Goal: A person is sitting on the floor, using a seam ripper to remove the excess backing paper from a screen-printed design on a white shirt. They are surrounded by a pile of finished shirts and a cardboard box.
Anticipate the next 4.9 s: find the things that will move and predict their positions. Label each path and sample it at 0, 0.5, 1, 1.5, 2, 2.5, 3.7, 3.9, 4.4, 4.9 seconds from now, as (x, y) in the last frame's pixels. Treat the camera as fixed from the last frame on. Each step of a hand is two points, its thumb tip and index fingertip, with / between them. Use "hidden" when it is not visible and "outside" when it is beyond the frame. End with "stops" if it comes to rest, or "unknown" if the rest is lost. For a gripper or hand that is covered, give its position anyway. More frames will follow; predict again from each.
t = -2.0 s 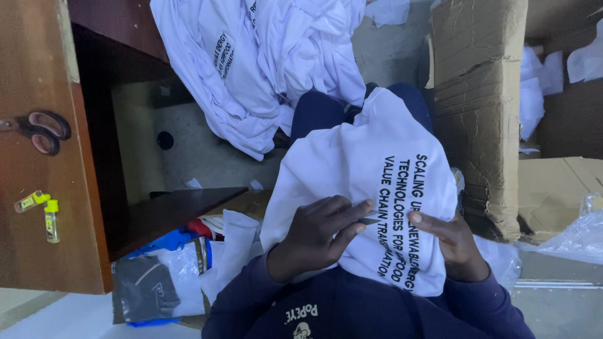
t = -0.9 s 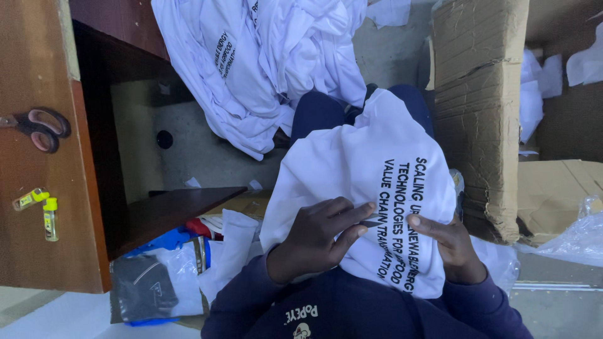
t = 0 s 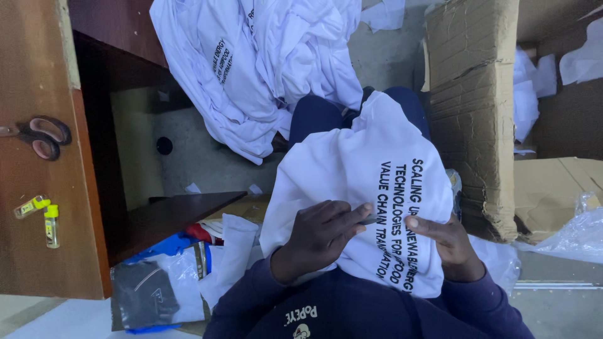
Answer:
white shirt with black lettering: (364, 190) (365, 191) (366, 191) (372, 188) (376, 188) (369, 183) (383, 189) (374, 184) stops
small dark thread snips: (367, 221) (366, 215) (368, 216) (367, 212) (373, 244) hidden (388, 291) (355, 275) (360, 239) (321, 201)
left hand: (361, 226)/(370, 206) (363, 222)/(368, 197) (364, 219)/(370, 198) (362, 216)/(372, 200) (384, 255)/(388, 232) (375, 226)/(393, 206) (392, 284)/(414, 278) (373, 291)/(403, 276) (374, 232)/(381, 217) (328, 197)/(331, 205)
right hand: (410, 228)/(398, 198) (408, 231)/(396, 196) (403, 232)/(399, 196) (398, 235)/(386, 197) (423, 202)/(400, 180) (430, 189)/(396, 184) (435, 206)/(415, 181) (416, 198)/(398, 175) (409, 202)/(404, 180) (424, 204)/(400, 190)

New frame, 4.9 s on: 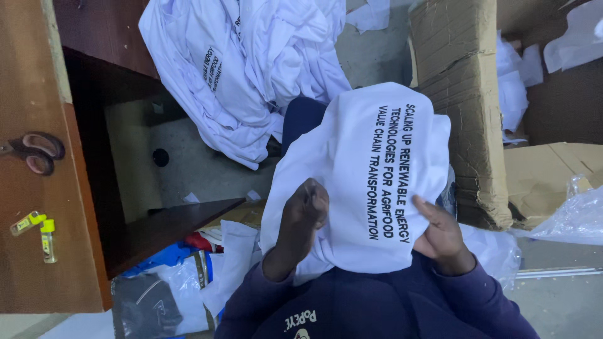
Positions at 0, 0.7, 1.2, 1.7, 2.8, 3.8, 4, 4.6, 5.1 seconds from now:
small dark thread snips: (312, 198) (351, 234) (351, 236) (349, 236) (352, 236) (350, 233) (354, 230) (364, 246) (379, 239)
left hand: (318, 192)/(322, 202) (350, 239)/(352, 217) (351, 241)/(353, 217) (348, 242)/(350, 218) (349, 241)/(353, 218) (347, 236)/(347, 217) (349, 235)/(350, 219) (359, 250)/(365, 227) (373, 246)/(378, 223)
right hand: (414, 196)/(390, 183) (402, 219)/(388, 202) (404, 220)/(390, 198) (410, 233)/(406, 221) (409, 231)/(406, 218) (407, 235)/(405, 223) (402, 231)/(397, 210) (390, 210)/(388, 173) (393, 214)/(387, 183)

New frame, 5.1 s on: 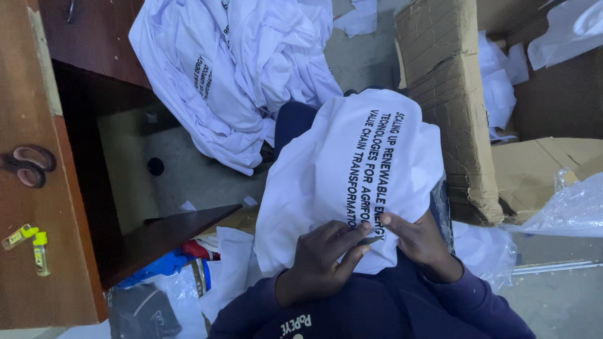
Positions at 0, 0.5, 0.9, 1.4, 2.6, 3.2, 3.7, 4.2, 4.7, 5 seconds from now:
white shirt with black lettering: (351, 181) (353, 182) (342, 191) (356, 169) (346, 175) (349, 167) (347, 167) (346, 168) (346, 171) (346, 173)
small dark thread snips: (369, 240) (372, 238) (318, 145) hidden (365, 194) (368, 187) (367, 186) (365, 190) stops
left hand: (364, 247)/(368, 224) (366, 244)/(373, 228) (302, 147)/(309, 121) (353, 184)/(370, 162) (363, 201)/(370, 181) (368, 192)/(370, 170) (366, 191)/(368, 171) (364, 195)/(365, 173) stops
right hand: (382, 214)/(375, 185) (389, 216)/(379, 186) (381, 247)/(367, 225) (409, 230)/(392, 209) (401, 188)/(390, 176) (385, 186)/(380, 164) (383, 185)/(378, 164) (380, 183)/(373, 165) (385, 190)/(374, 167) (382, 193)/(379, 164)

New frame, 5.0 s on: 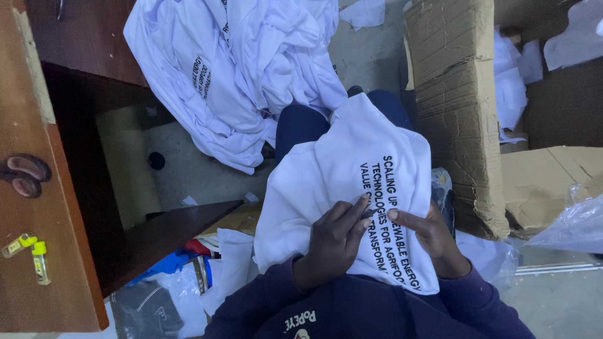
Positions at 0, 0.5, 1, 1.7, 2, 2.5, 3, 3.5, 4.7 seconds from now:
small dark thread snips: (369, 213) (369, 214) (366, 215) (367, 215) (365, 212) (365, 206) (209, 91) (108, 163) (286, 244)
white shirt with black lettering: (200, 89) (200, 89) (200, 89) (200, 89) (200, 89) (200, 89) (194, 79) (145, 89) (342, 214)
left hand: (366, 221)/(365, 196) (364, 222)/(364, 197) (363, 223)/(363, 197) (364, 221)/(364, 196) (366, 218)/(368, 199) (358, 214)/(363, 194) (220, 93)/(217, 91) (102, 138)/(103, 137) (290, 242)/(311, 238)
right hand: (386, 215)/(384, 181) (386, 214)/(381, 186) (384, 216)/(380, 188) (382, 217)/(380, 190) (381, 217)/(381, 193) (382, 215)/(375, 184) (418, 172)/(436, 156) (419, 170)/(429, 157) (413, 231)/(410, 200)

